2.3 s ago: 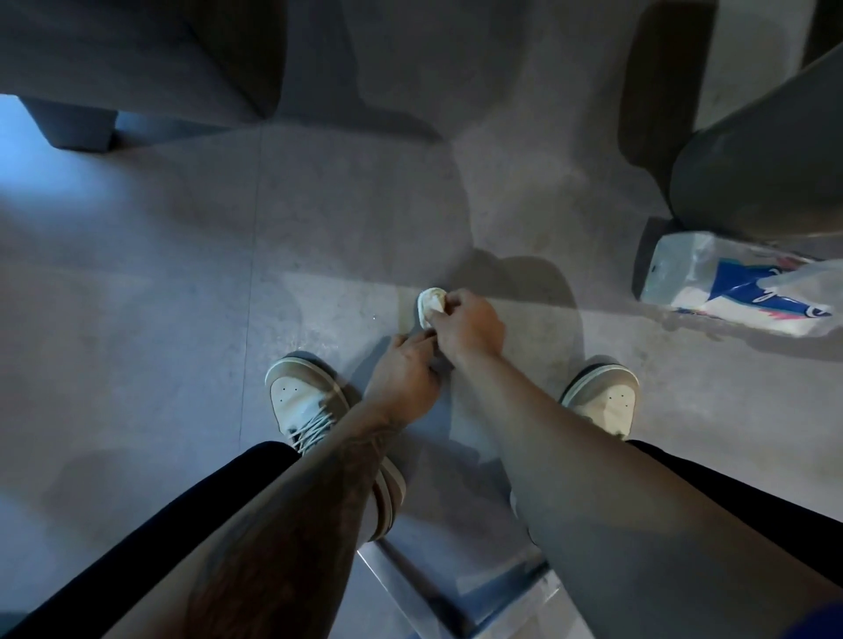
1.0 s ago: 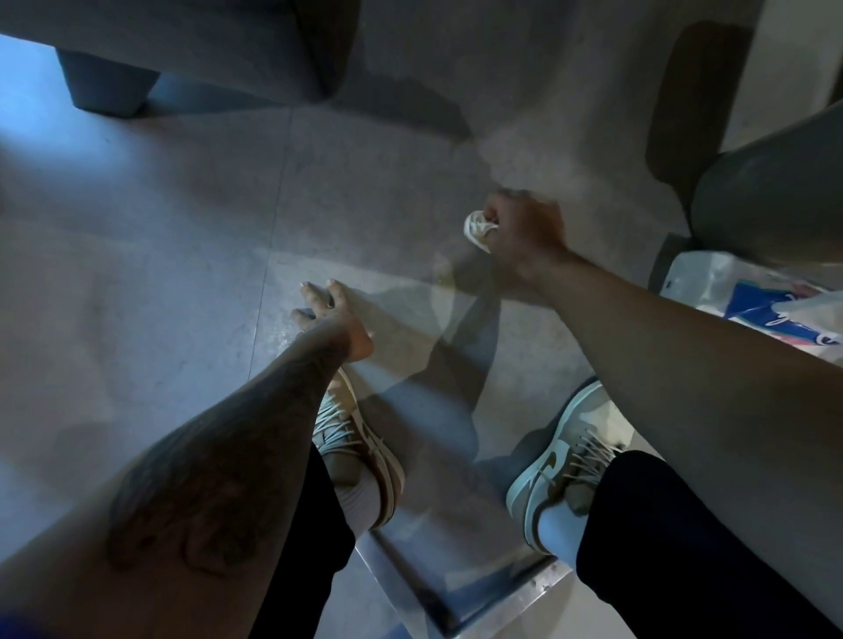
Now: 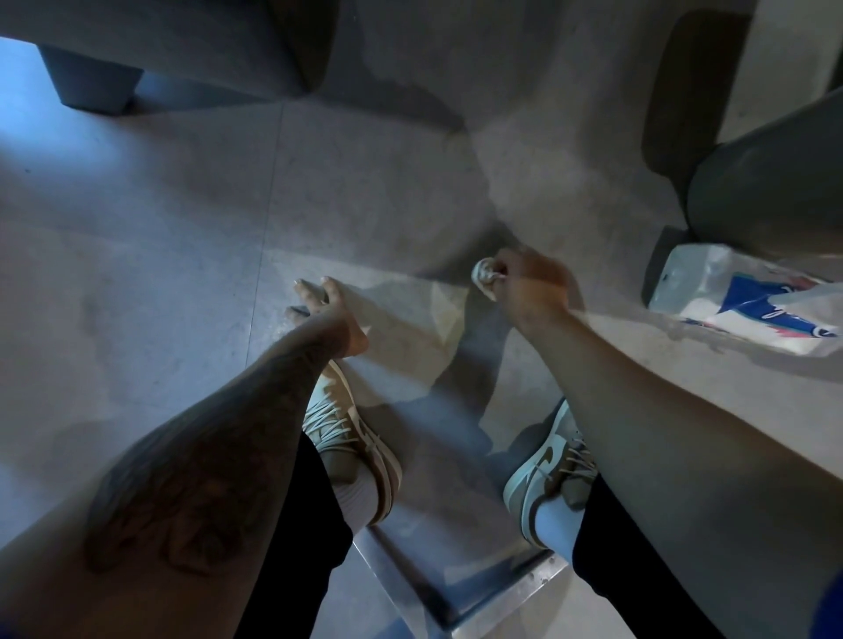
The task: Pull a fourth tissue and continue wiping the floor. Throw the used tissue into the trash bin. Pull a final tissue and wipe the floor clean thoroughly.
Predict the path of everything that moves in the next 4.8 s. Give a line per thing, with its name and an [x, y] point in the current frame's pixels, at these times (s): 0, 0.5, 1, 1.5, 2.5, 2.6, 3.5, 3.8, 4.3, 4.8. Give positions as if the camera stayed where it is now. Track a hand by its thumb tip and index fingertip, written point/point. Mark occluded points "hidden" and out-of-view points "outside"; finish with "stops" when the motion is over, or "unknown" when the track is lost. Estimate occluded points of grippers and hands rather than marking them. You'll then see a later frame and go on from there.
stained crumpled tissue: [485, 277] [476, 311] [533, 244] outside hidden hidden hidden hidden hidden hidden
white tissue sheet: hidden hidden hidden hidden outside outside outside [731, 205] [630, 200] [644, 307]
left hand: [367, 338]/[326, 276] [366, 338]/[324, 275] [462, 275]/[421, 242] outside outside outside outside/[831, 142] [759, 157]/[726, 139] [657, 150]/[615, 139] [655, 76]/[687, 122]
right hand: [490, 274]/[499, 272] [480, 316]/[481, 303] [533, 231]/[545, 242] outside outside outside outside outside outside unknown

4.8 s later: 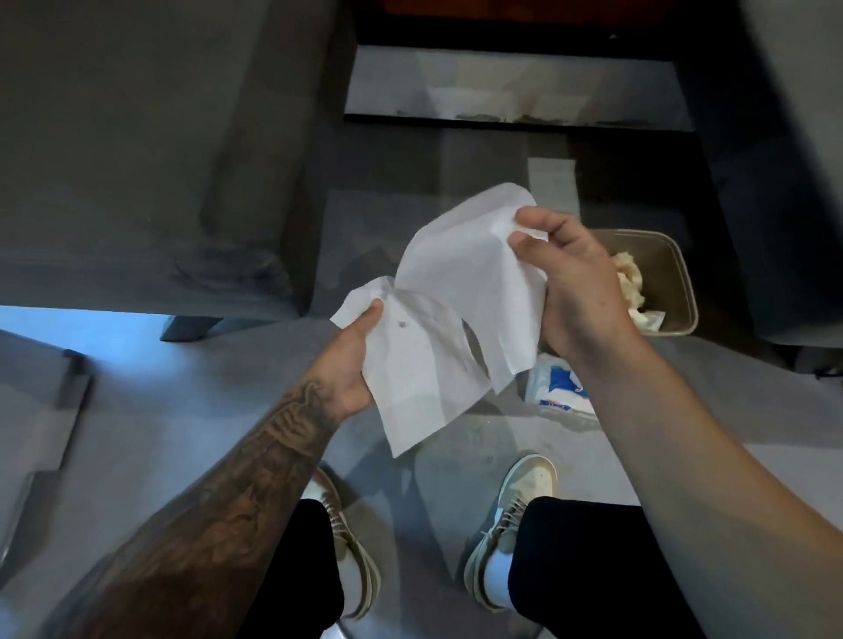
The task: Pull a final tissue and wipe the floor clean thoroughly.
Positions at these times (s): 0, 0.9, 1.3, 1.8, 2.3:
white tissue sheet: [416, 365] [410, 326] [405, 321] [385, 340] [405, 306]
white tissue sheet: [481, 274] [438, 297] [421, 276] [415, 256] [410, 300]
left hand: [385, 304]/[411, 310] [319, 262]/[372, 264] [328, 262]/[372, 270] [349, 287]/[383, 283] [304, 266]/[372, 264]
right hand: [512, 238]/[516, 218] [465, 254]/[463, 241] [452, 244]/[455, 228] [429, 202]/[422, 173] [455, 223]/[449, 202]

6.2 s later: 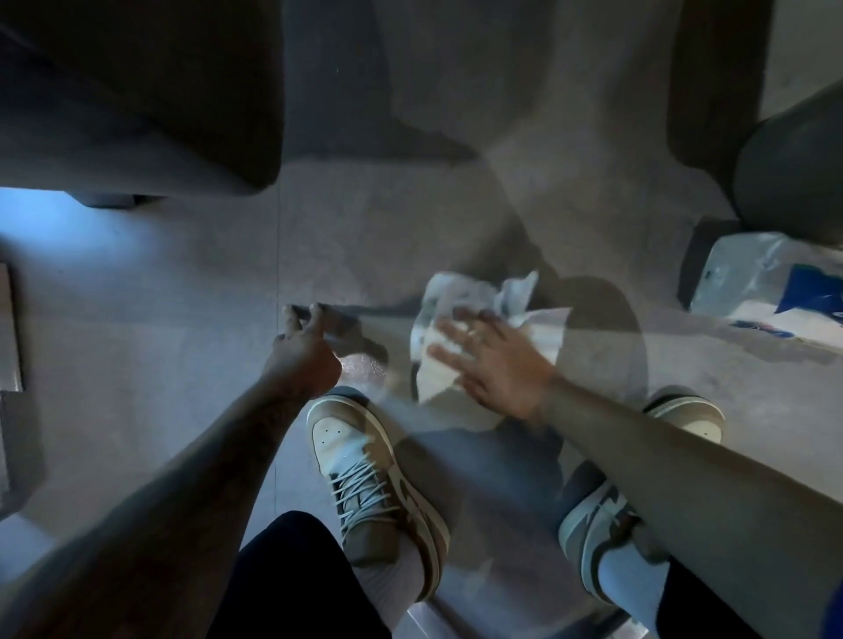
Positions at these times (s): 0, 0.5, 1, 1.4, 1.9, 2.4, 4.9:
white tissue sheet: [474, 327] [437, 283] [473, 218] [458, 172] [316, 328] [319, 255] [490, 371]
right hand: [459, 375]/[433, 343] [430, 246]/[427, 232] [495, 272]/[487, 246] [473, 221]/[470, 185] [365, 388]/[349, 361] [343, 292]/[336, 278] [509, 382]/[503, 378]

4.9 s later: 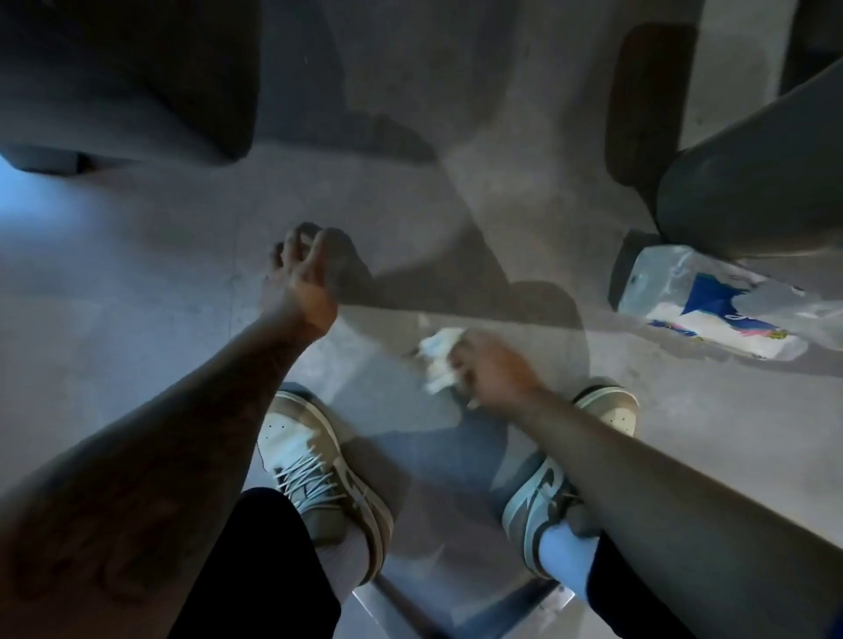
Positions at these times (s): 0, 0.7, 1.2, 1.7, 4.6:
white tissue sheet: [443, 360] [566, 248] [576, 243] [587, 238] [422, 316]
left hand: [326, 293]/[329, 232] [378, 327]/[343, 236] unknown
right hand: [460, 370]/[454, 367] [571, 271]/[574, 251] unknown

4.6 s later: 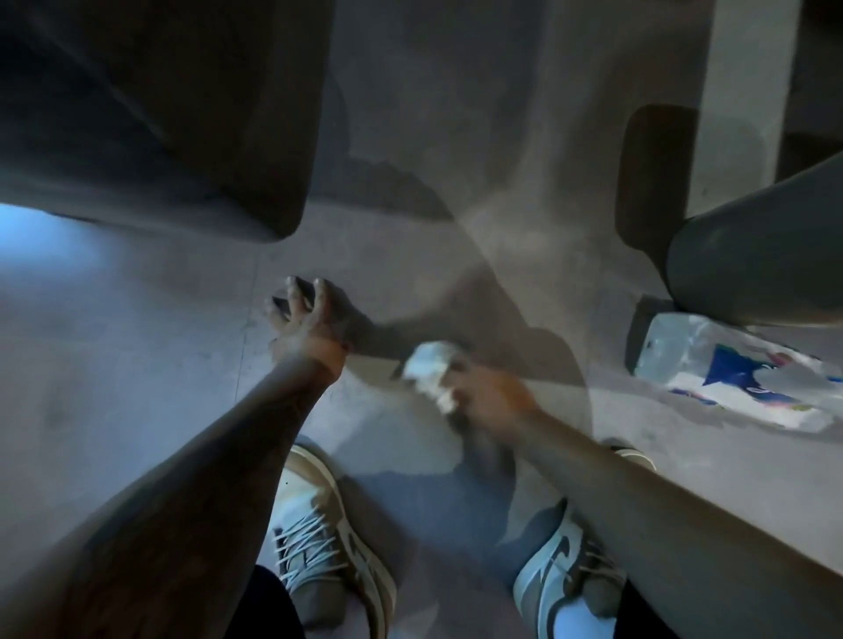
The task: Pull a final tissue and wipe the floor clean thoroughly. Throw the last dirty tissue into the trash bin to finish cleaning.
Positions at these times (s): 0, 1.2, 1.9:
white tissue sheet: [435, 372] [409, 414] [632, 334]
left hand: [346, 345]/[318, 280] [376, 364]/[373, 338] [629, 394]/[628, 312]
right hand: [444, 406]/[431, 387] [421, 423]/[420, 419] [668, 360]/[656, 335]

